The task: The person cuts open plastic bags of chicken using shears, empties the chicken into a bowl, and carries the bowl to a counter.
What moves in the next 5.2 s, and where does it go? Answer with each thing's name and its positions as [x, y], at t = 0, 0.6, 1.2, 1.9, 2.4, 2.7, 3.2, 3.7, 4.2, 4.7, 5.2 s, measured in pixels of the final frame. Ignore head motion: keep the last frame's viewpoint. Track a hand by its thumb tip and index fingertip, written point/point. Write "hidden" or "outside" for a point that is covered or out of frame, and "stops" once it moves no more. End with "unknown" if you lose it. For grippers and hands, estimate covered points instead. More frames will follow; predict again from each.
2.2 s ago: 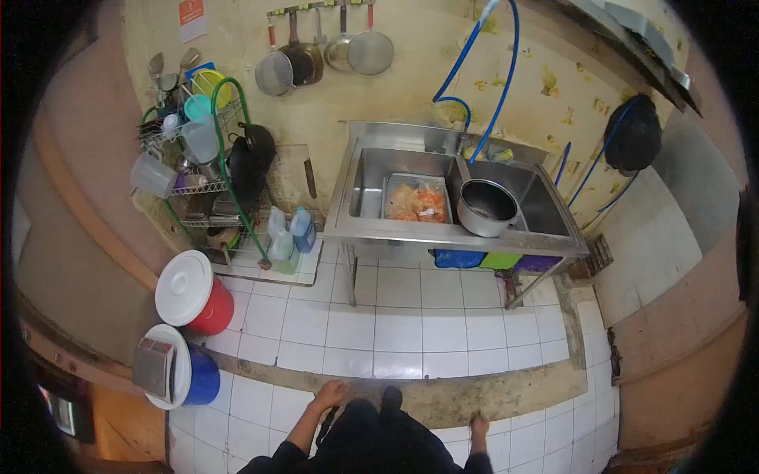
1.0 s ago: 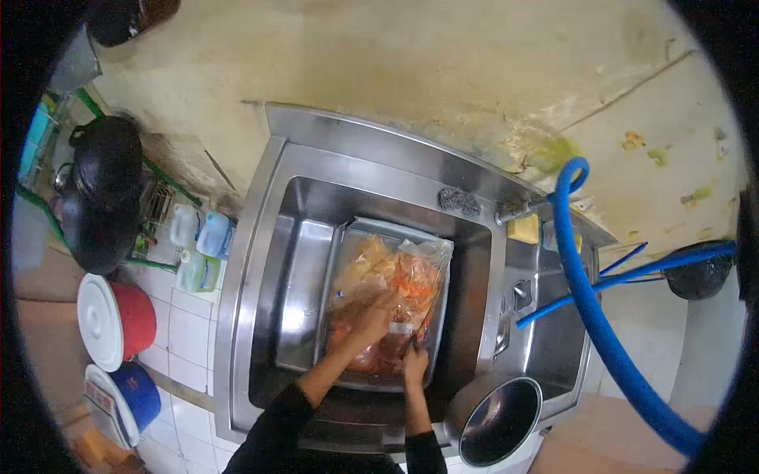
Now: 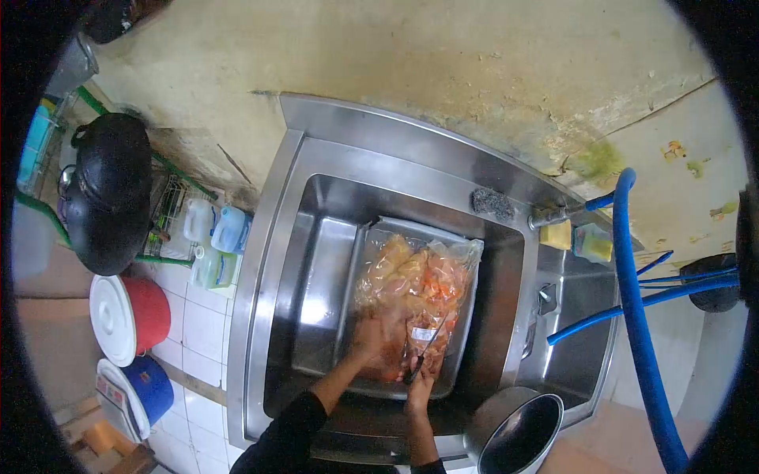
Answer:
black-handled kitchen shears: [422, 355] [428, 347] [431, 350] [399, 358] [379, 371] [357, 384] [334, 350] [339, 343] [354, 298] [370, 370] [330, 355]
clear plastic bag of chicken: [385, 261] [387, 266] [381, 273] [359, 300] [362, 288] [348, 281] [347, 289] [349, 292] [345, 304] stops
left hand: [378, 320]/[373, 305] [381, 306]/[368, 287] [373, 299]/[369, 279] [356, 295]/[349, 288] [359, 301]/[351, 295] [333, 286]/[332, 288] [324, 312]/[321, 309] [331, 321]/[329, 320] [329, 342]/[327, 335] [311, 336]/[302, 331] [316, 352]/[314, 340]
right hand: [416, 360]/[410, 360] [424, 354]/[415, 354] [424, 352]/[425, 350] [394, 356]/[384, 362] [376, 367]/[369, 370] [363, 383]/[343, 399] [349, 351]/[319, 367] [351, 346]/[327, 346] [367, 295]/[345, 302] [366, 370]/[370, 369] [331, 378]/[341, 371]

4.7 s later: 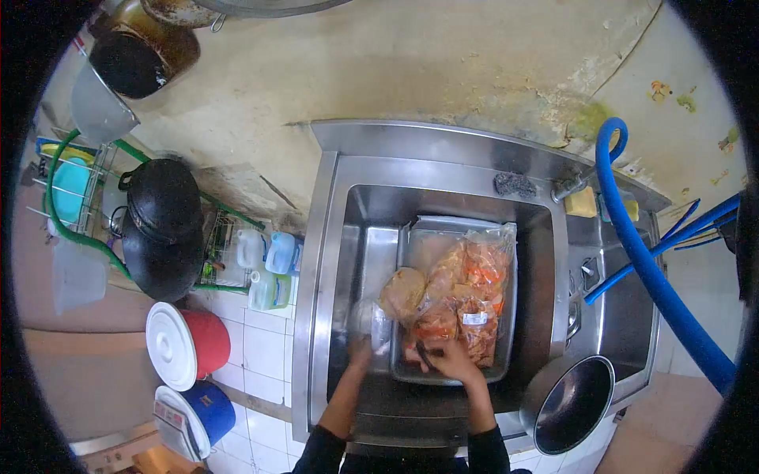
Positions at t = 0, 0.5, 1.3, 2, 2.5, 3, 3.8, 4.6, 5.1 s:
black-handled kitchen shears: [423, 350] [387, 347] [432, 378] hidden hidden hidden hidden hidden [460, 343]
clear plastic bag of chicken: [400, 294] [400, 294] [417, 291] [485, 380] [596, 406] [580, 400] [605, 406] [374, 310] [371, 306]
left hand: [368, 337]/[360, 334] [374, 352]/[371, 341] [412, 308]/[410, 302] [468, 414]/[486, 407] [614, 451]/[621, 440] [551, 428]/[546, 421] [537, 416]/[549, 382] [360, 337]/[352, 324] [410, 315]/[398, 291]
right hand: [420, 350]/[423, 349] [389, 368]/[398, 361] [434, 388]/[444, 371] [465, 395]/[438, 367] [613, 414]/[592, 386] [621, 392]/[616, 389] [657, 397]/[654, 398] [458, 303]/[463, 292] [453, 355]/[464, 338]

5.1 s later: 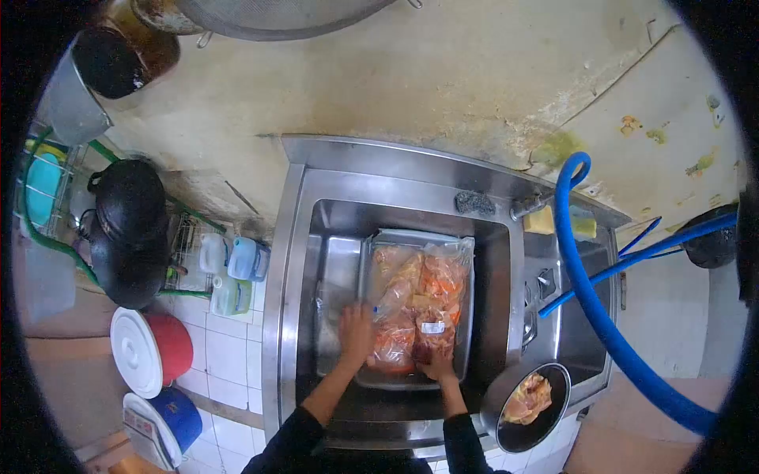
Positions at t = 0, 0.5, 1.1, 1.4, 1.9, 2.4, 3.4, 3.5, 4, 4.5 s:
black-handled kitchen shears: [420, 350] [418, 361] [432, 352] [427, 359] [426, 352] [424, 350] [360, 328] [357, 324] [361, 320] [352, 276]
clear plastic bag of chicken: [401, 284] [400, 280] [399, 280] [394, 278] [392, 295] [392, 290] [366, 275] stops
left hand: [372, 325]/[360, 302] [390, 304]/[384, 291] [384, 297]/[390, 295] [373, 284]/[377, 286] [394, 294]/[384, 288] [401, 258]/[400, 258] [342, 302]/[340, 302] [338, 306]/[337, 305] [350, 298]/[352, 304] [344, 322]/[346, 329]
right hand: [413, 361]/[424, 345] [415, 367]/[426, 356] [438, 370]/[441, 364] [435, 363]/[431, 363] [433, 357]/[432, 354] [433, 361]/[430, 358] [367, 333]/[353, 343] [366, 329]/[352, 336] [372, 316]/[353, 321] [357, 275]/[349, 289]

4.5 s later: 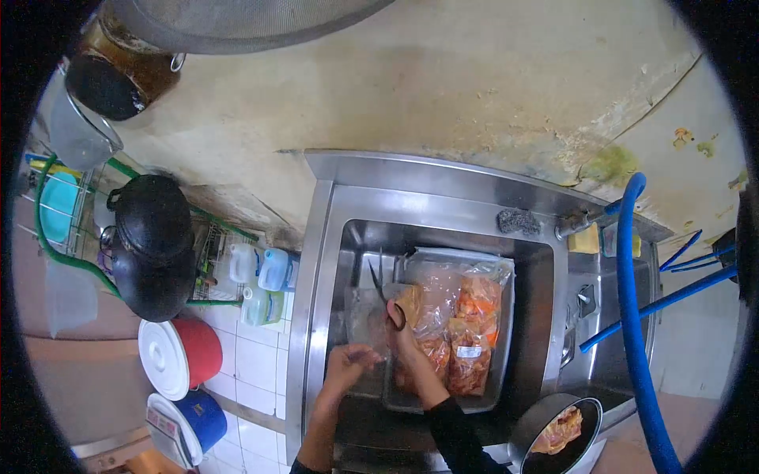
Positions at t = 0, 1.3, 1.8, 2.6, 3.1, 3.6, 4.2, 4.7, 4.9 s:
black-handled kitchen shears: [385, 301] hidden hidden hidden hidden hidden hidden [446, 388] [449, 374]
clear plastic bag of chicken: [395, 308] [433, 345] [491, 348] [536, 397] [527, 403] [570, 413] [571, 383] [371, 318] [365, 321]
left hand: [374, 353]/[376, 360] [477, 426]/[466, 416] outside [535, 454]/[539, 446] [523, 458]/[527, 435] [520, 462]/[527, 434] [495, 459]/[506, 420] [361, 340]/[339, 312] [398, 348]/[386, 317]
right hand: [390, 301]/[381, 315] [473, 386]/[426, 379] [575, 425]/[562, 399] [588, 452]/[597, 435] [577, 450]/[584, 441] [631, 472]/[638, 468] outside [446, 347]/[451, 337] [448, 385]/[461, 371]

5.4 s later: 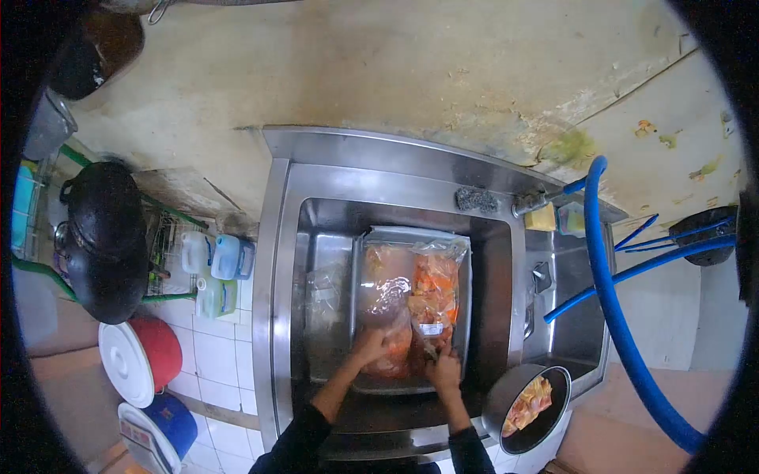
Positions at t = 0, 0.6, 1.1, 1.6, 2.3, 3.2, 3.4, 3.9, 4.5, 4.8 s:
black-handled kitchen shears: [429, 347] [436, 327] [437, 327] [426, 340] [390, 361] [351, 331] [353, 329] [355, 322] [362, 296] [350, 288]
clear plastic bag of chicken: [387, 278] [389, 274] [387, 275] [386, 290] [375, 280] [367, 285] stops
left hand: [391, 343]/[395, 325] [400, 306]/[383, 298] [396, 307]/[388, 304] [383, 296]/[375, 283] [356, 273]/[352, 262] [339, 279]/[337, 275] [346, 295]/[340, 298] [345, 304]/[345, 301] [344, 313]/[345, 310] [339, 319]/[341, 312]
right hand: [428, 358]/[449, 342] [430, 344]/[445, 330] [432, 346]/[442, 340] [422, 349]/[427, 347] [398, 360]/[383, 371] [363, 323]/[350, 344] [359, 327]/[349, 344] [366, 318]/[350, 329] [367, 289]/[354, 309] [356, 284]/[350, 301]

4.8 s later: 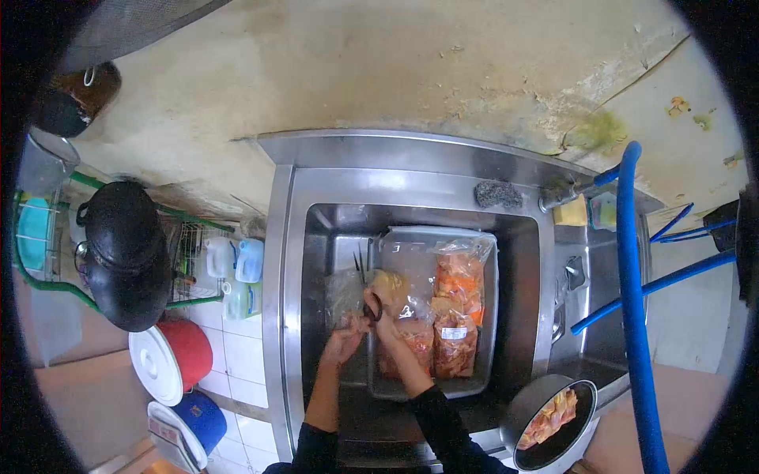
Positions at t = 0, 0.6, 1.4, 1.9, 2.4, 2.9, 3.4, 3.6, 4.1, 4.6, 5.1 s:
black-handled kitchen shears: [366, 293] [460, 342] [460, 363] stops
clear plastic bag of chicken: [382, 293] [385, 294] [421, 331] [457, 410] [486, 402] [512, 416] [580, 428] [593, 450] [583, 458] [611, 469] [486, 418]
left hand: [354, 326]/[357, 318] [357, 339]/[359, 322] [367, 336]/[382, 331] [399, 385]/[429, 370] [421, 391]/[452, 372] [480, 404]/[491, 386] [587, 438]/[600, 407] [594, 454]/[604, 435] [562, 442]/[578, 424] [542, 441]/[566, 429] [472, 416]/[476, 405]
right hand: [368, 291]/[364, 308] [452, 355]/[464, 359] [430, 346]/[434, 341] [517, 428]/[509, 425] [527, 463]/[550, 393] [517, 451]/[549, 423] [547, 465]/[540, 453] [610, 463]/[619, 447] [638, 444]/[631, 444] [655, 443]/[646, 444] [573, 398]/[581, 375]

